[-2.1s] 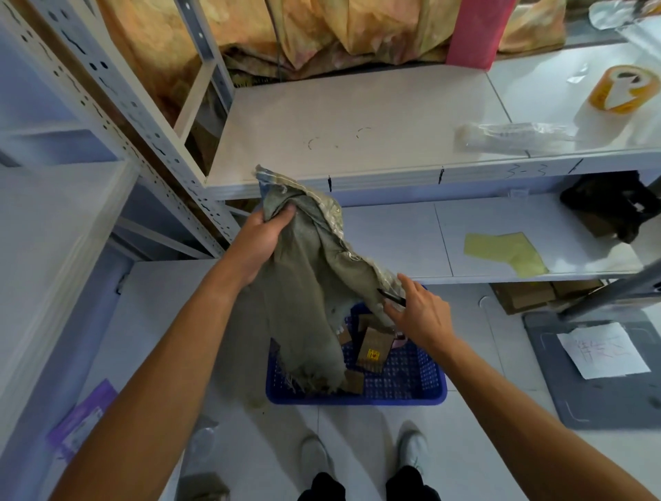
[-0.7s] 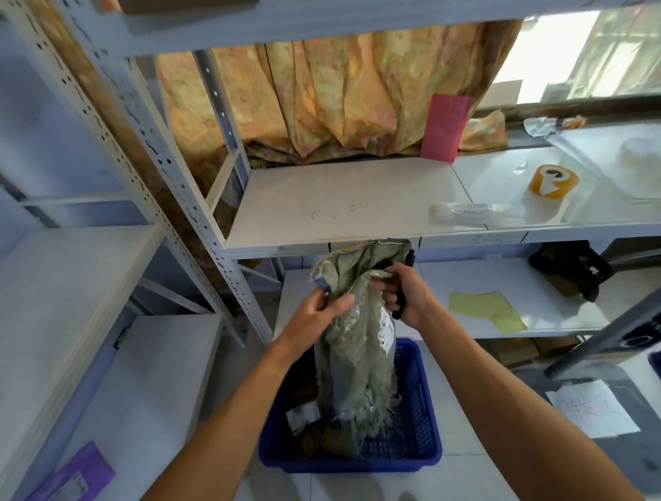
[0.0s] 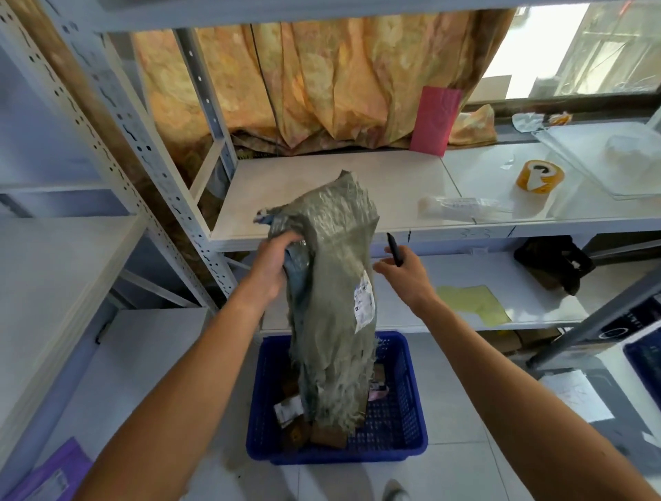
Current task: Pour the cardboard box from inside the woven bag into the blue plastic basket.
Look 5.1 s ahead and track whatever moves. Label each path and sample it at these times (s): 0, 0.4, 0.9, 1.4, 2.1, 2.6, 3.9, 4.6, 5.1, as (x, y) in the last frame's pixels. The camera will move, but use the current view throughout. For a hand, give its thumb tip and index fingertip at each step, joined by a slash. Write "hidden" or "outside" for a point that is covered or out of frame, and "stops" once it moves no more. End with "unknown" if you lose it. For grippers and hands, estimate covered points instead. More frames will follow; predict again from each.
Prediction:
gray-green woven bag: (330, 294) (313, 301) (294, 302) (312, 334) (339, 339) (309, 361) (342, 320) (372, 289) (449, 336)
black utility knife: (396, 251) (376, 275) (373, 279) (375, 262) (388, 257) (351, 304) (380, 276) (416, 312) (503, 365)
left hand: (303, 238)/(310, 234) (277, 203)/(290, 204) (237, 196)/(245, 216) (261, 280)/(299, 293) (310, 291)/(321, 295) (292, 304)/(295, 310) (340, 278)/(335, 267) (339, 283)/(354, 271) (411, 333)/(427, 337)
right hand: (374, 265)/(384, 256) (348, 277)/(357, 273) (350, 282)/(354, 291) (356, 253)/(348, 264) (369, 248)/(369, 265) (348, 329)/(358, 296) (358, 291)/(355, 289) (390, 308)/(393, 306) (467, 369)/(469, 356)

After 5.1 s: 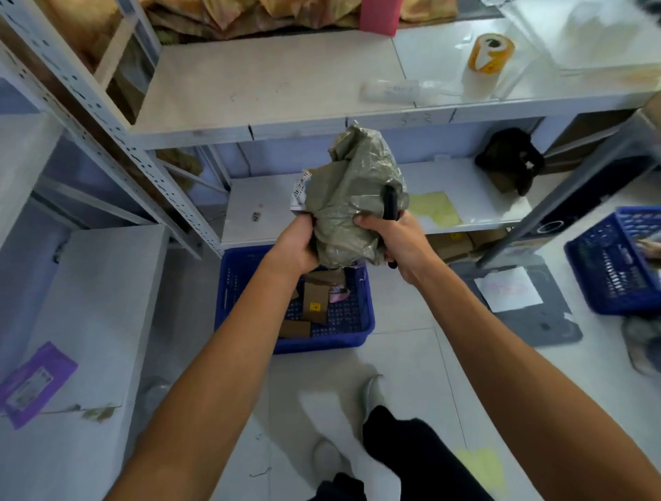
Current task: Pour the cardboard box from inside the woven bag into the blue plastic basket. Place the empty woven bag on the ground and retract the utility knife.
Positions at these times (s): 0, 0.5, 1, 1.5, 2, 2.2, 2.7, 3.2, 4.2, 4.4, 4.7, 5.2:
gray-green woven bag: (351, 198) (444, 206) (446, 220) (415, 257) (410, 280) (401, 284) (401, 299) (403, 289) (391, 299) stops
black utility knife: (390, 215) (481, 206) (479, 209) (440, 244) (425, 282) (415, 287) (415, 296) (421, 291) (454, 262) (444, 265) (413, 275) (338, 263)
left hand: (320, 202)/(340, 208) (421, 219)/(410, 205) (452, 211)/(437, 222) (419, 250)/(425, 249) (404, 276)/(401, 277) (402, 285)/(393, 283) (402, 299)/(390, 301) (402, 295)/(388, 284) (409, 257)/(404, 265) (396, 272)/(389, 283) (352, 297)/(346, 312) (275, 277)/(277, 289)
right hand: (357, 220)/(363, 211) (458, 215)/(465, 206) (468, 221)/(479, 217) (428, 247)/(434, 250) (418, 281)/(417, 284) (411, 288)/(410, 290) (412, 298)/(413, 297) (412, 293)/(418, 287) (455, 265)/(447, 272) (440, 261)/(438, 271) (412, 271)/(416, 288) (346, 273)/(343, 280)

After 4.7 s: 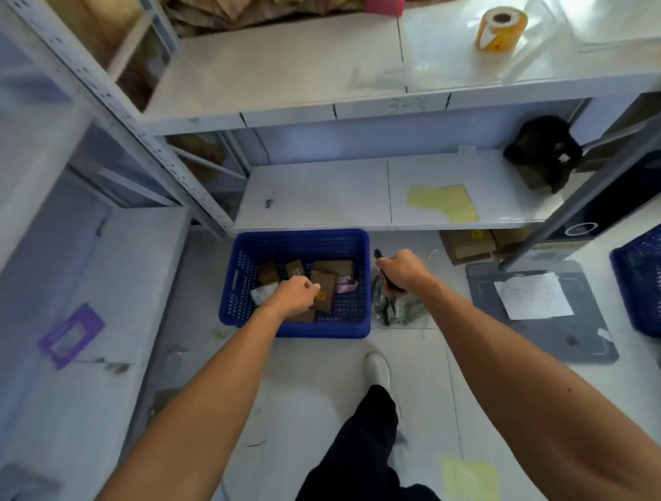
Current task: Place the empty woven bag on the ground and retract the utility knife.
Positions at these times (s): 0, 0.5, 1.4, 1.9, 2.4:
black utility knife: (383, 268) (314, 250) (287, 217) (307, 220) (318, 217)
left hand: (319, 284)/(314, 298) (245, 257)/(248, 269) (285, 216)/(291, 224) (305, 219)/(306, 221) (316, 217)/(319, 220)
right hand: (382, 263)/(385, 281) (320, 260)/(318, 267) (292, 214)/(294, 225) (312, 222)/(317, 223) (324, 218)/(328, 218)

